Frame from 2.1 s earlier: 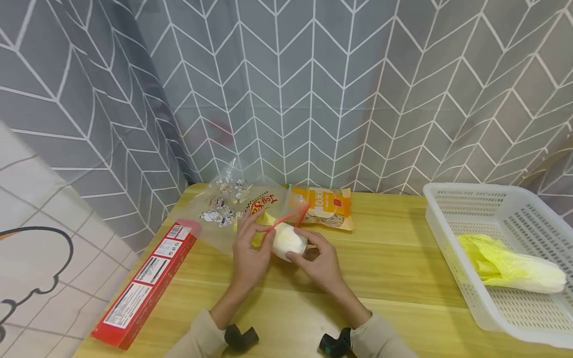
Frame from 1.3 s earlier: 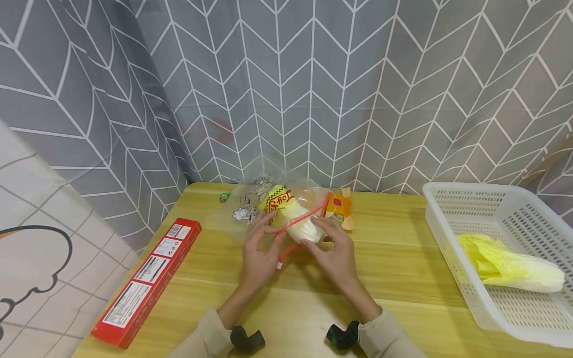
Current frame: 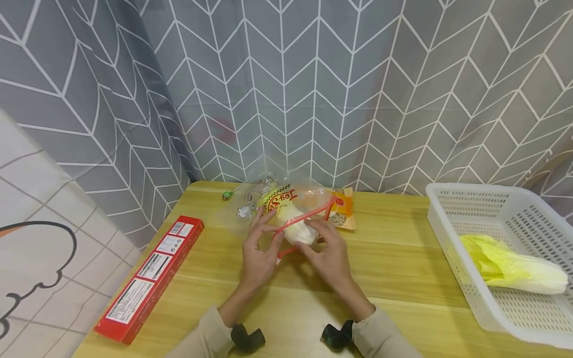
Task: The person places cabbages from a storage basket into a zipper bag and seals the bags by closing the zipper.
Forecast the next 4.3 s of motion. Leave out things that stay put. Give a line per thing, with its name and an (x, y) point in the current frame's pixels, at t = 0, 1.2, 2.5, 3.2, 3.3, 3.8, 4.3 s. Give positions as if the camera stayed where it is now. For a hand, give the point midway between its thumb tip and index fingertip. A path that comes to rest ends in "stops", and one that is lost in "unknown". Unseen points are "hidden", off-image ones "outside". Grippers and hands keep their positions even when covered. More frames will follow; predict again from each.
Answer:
clear printed zipper bag with red seal: (275, 206) (259, 206) (249, 212) stops
yellow-white napa cabbage: (289, 216) (265, 220) (250, 232) stops
left hand: (281, 231) (281, 233) (273, 228) stops
right hand: (297, 234) (278, 235) (267, 242) (290, 243) (298, 240) (335, 228) (378, 217)

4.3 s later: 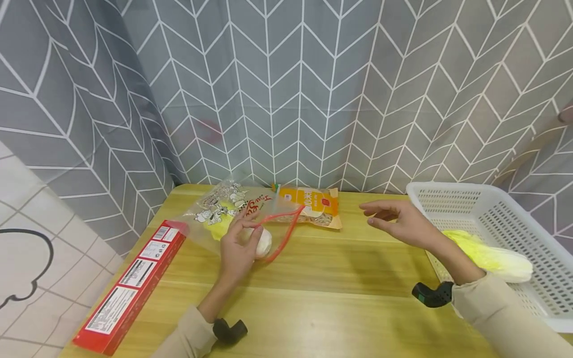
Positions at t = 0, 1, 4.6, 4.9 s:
yellow-white napa cabbage: (486, 258) (486, 258) (482, 225) (475, 217)
right hand: (363, 215) (457, 220) (504, 224) unknown

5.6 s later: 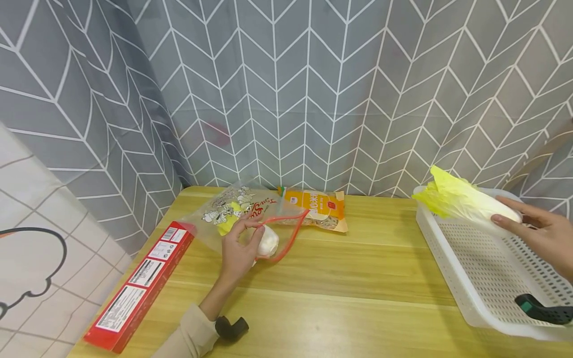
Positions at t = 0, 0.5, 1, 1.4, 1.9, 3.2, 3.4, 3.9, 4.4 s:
yellow-white napa cabbage: (466, 202) (453, 195) (424, 189) (392, 192) (360, 204) (309, 236) (306, 239) (300, 243) (297, 231)
right hand: (497, 207) (483, 198) (454, 194) (419, 196) (384, 206) (335, 233) (333, 235) (328, 239) (321, 232)

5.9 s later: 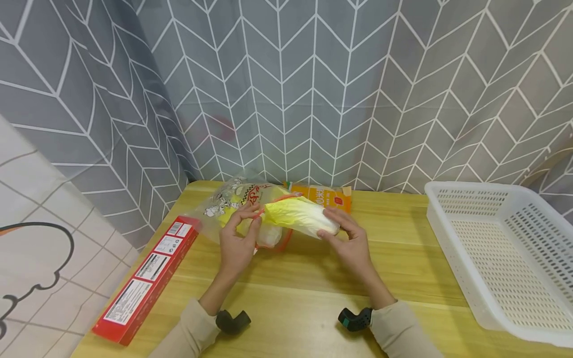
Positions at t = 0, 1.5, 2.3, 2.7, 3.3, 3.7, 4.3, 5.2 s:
clear printed zipper bag with red seal: (241, 206) (238, 208) (237, 208) (235, 208) (243, 211) (241, 210) (262, 201) (252, 210)
yellow-white napa cabbage: (250, 225) (248, 229) (245, 228) (245, 228) (245, 228) (245, 228) (267, 218) (253, 232)
yellow-white napa cabbage: (298, 216) (291, 218) (285, 220) (279, 222) (280, 215) (279, 214) (291, 201) (284, 210)
left hand: (258, 217) (262, 220) (259, 219) (259, 218) (268, 223) (265, 221) (271, 225) (275, 228)
right hand: (319, 224) (307, 230) (299, 235) (292, 239) (292, 223) (296, 229) (303, 220) (298, 227)

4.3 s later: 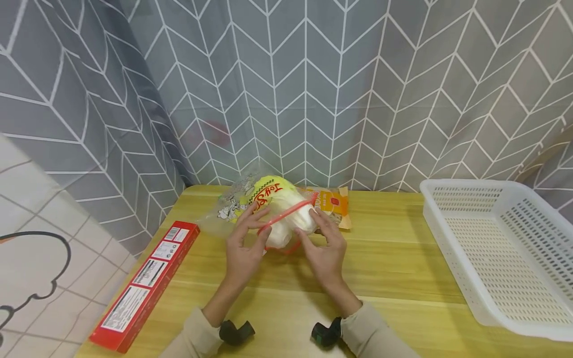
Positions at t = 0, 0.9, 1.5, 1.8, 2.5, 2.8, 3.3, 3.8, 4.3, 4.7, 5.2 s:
clear printed zipper bag with red seal: (258, 204) (249, 213) (248, 213) (249, 212) (244, 217) stops
yellow-white napa cabbage: (263, 221) (250, 234) (249, 234) (247, 235) (242, 238) stops
yellow-white napa cabbage: (286, 203) (280, 212) (278, 212) (275, 206) (268, 208) stops
left hand: (267, 228) (272, 230) (273, 230) (281, 234) (278, 232) (278, 231) (274, 229) (276, 231) (270, 227) stops
right hand: (300, 222) (295, 229) (296, 228) (296, 225) (289, 225) (290, 222) (288, 229) (296, 237) (280, 264) stops

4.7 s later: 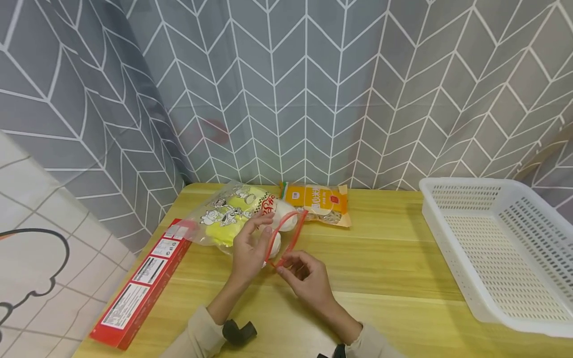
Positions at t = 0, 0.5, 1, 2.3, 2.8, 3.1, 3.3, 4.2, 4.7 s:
clear printed zipper bag with red seal: (243, 217) (242, 217) (241, 217) (258, 229) (258, 229) (258, 229) (258, 228) (289, 254) (302, 263)
yellow-white napa cabbage: (243, 237) (243, 237) (242, 237) (266, 240) (267, 240) (267, 240) (267, 240) (305, 251) (320, 252)
yellow-white napa cabbage: (264, 207) (264, 207) (263, 207) (275, 209) (276, 209) (275, 209) (275, 209) (280, 229) (292, 235)
left hand: (269, 226) (269, 226) (266, 224) (257, 220) (258, 220) (258, 220) (257, 220) (247, 220) (274, 240)
right hand: (277, 266) (280, 263) (299, 233) (316, 227) (304, 269) (291, 274) (295, 269) (353, 232) (363, 227)

